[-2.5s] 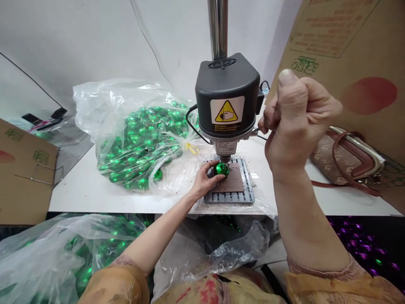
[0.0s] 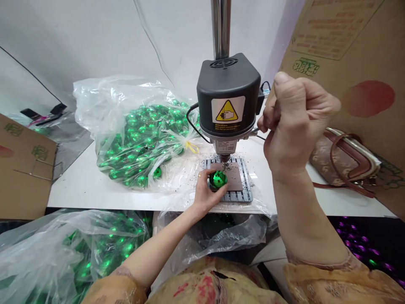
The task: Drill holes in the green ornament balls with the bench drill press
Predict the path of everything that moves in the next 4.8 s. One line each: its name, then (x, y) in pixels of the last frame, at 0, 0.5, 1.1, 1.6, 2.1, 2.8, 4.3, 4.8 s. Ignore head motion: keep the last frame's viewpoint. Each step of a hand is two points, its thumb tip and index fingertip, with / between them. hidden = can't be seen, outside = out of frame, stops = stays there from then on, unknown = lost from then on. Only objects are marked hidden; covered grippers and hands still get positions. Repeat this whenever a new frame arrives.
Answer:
drill press feed lever: (259, 128) (255, 130) (255, 128) (256, 129) (258, 129) (258, 131) (256, 139) (258, 132)
green ornament ball: hidden hidden (189, 153) (204, 163) (219, 167) (224, 171) (225, 172) (220, 175)
left hand: (225, 185)/(216, 173) (199, 197)/(207, 197) (190, 159)/(188, 150) (203, 162)/(200, 153) (222, 172)/(218, 161) (230, 178)/(225, 165) (229, 179)/(222, 166) (225, 180)/(217, 171)
right hand: (277, 73)/(279, 116) (284, 77)/(276, 121) (287, 75)/(278, 120) (286, 76)/(280, 121) (283, 77)/(283, 121) (285, 80)/(282, 122) (267, 154)/(279, 174) (279, 102)/(279, 142)

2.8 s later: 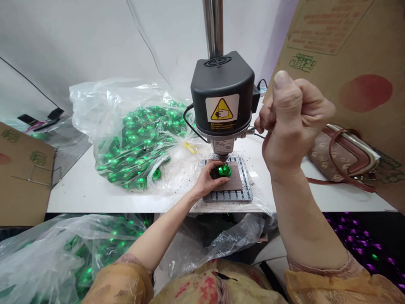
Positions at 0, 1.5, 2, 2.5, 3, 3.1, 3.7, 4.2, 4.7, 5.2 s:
green ornament ball: hidden hidden hidden hidden (190, 165) (199, 168) (220, 168) (224, 173) stops
left hand: (230, 178)/(224, 164) (229, 179)/(222, 166) (225, 179)/(217, 171) (192, 181)/(192, 179) (192, 161)/(190, 158) (196, 164)/(197, 161) (223, 175)/(217, 160) (228, 182)/(223, 166) stops
right hand: (281, 76)/(279, 120) (265, 152)/(279, 172) (275, 99)/(276, 140) (280, 98)/(271, 138) (280, 102)/(271, 139) (282, 100)/(273, 140) (279, 104)/(281, 141) (279, 106)/(282, 143) (275, 128)/(281, 159) (267, 151)/(281, 172)

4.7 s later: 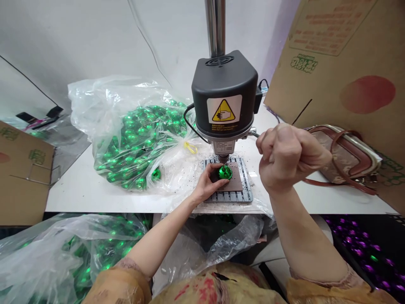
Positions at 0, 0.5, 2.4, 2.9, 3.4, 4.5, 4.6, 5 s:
green ornament ball: hidden hidden hidden hidden hidden (203, 171) (210, 175) (218, 173)
right hand: (278, 130)/(283, 162) (269, 153)/(282, 175) (276, 109)/(278, 145) (276, 119)/(282, 152) (279, 120)/(281, 152) (283, 118)/(282, 153) stops

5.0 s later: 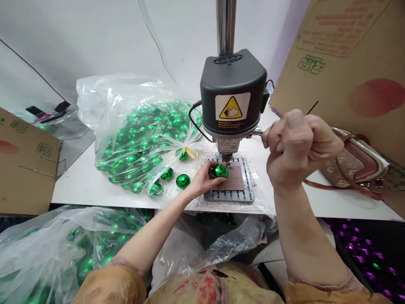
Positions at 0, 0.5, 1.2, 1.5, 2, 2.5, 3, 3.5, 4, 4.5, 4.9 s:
green ornament ball: (220, 171) (225, 171) (228, 171) (228, 172) (228, 172) (226, 208) hidden hidden hidden hidden hidden
green ornament ball: (183, 181) (183, 181) (183, 181) (183, 181) (183, 181) (183, 181) (190, 180) (222, 167) (227, 171) stops
left hand: (226, 178)/(220, 165) (232, 178)/(224, 164) (234, 179)/(225, 165) (234, 179)/(226, 165) (234, 179)/(225, 166) (236, 217)/(230, 201) (197, 180)/(196, 173) (225, 171)/(220, 159) (232, 178)/(226, 165) stops
right hand: (294, 113)/(289, 151) (290, 115)/(286, 152) (287, 126)/(287, 159) (279, 143)/(289, 168) (272, 158)/(285, 177) (292, 92)/(287, 134) (292, 99)/(282, 138) (294, 99)/(286, 141) (295, 100)/(289, 140) (285, 129)/(289, 160) (279, 147)/(288, 170)

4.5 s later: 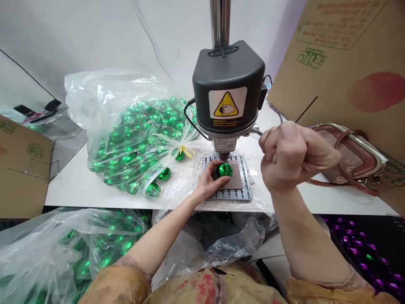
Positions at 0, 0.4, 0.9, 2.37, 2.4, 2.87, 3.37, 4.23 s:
green ornament ball: (179, 154) (179, 154) (179, 154) (197, 168) (199, 170) (213, 172) (222, 170) hidden
left hand: (230, 177)/(222, 164) (230, 176)/(223, 164) (230, 177)/(222, 164) (192, 156)/(200, 158) (195, 158)/(202, 160) (219, 177)/(215, 160) (227, 177)/(220, 162) unknown
right hand: (283, 127)/(288, 160) (277, 147)/(287, 170) (270, 157)/(282, 176) (295, 66)/(286, 118) (296, 66)/(286, 118) (295, 69)/(288, 118) (291, 71)/(287, 119) (287, 117)/(288, 156)

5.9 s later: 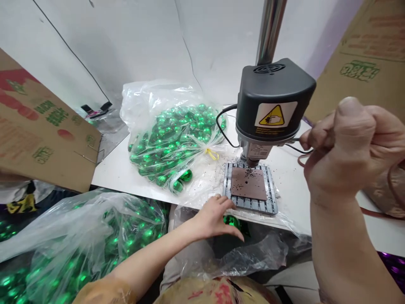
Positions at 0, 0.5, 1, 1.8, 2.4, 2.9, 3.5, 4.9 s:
green ornament ball: (185, 176) (212, 171) (244, 171) (249, 177) (250, 177) (250, 177) (247, 175) hidden
left hand: (239, 225)/(233, 208) (215, 175)/(213, 166) (245, 174)/(239, 164) (252, 186)/(247, 171) (253, 184)/(246, 172) (253, 184)/(246, 171) (252, 182)/(243, 172) (185, 187)/(192, 180)
right hand: (346, 105)/(328, 146) (346, 108)/(325, 150) (351, 110)/(335, 153) (347, 111)/(338, 153) (335, 140)/(331, 173) (319, 160)/(326, 183) (338, 111)/(330, 150) (343, 108)/(338, 144)

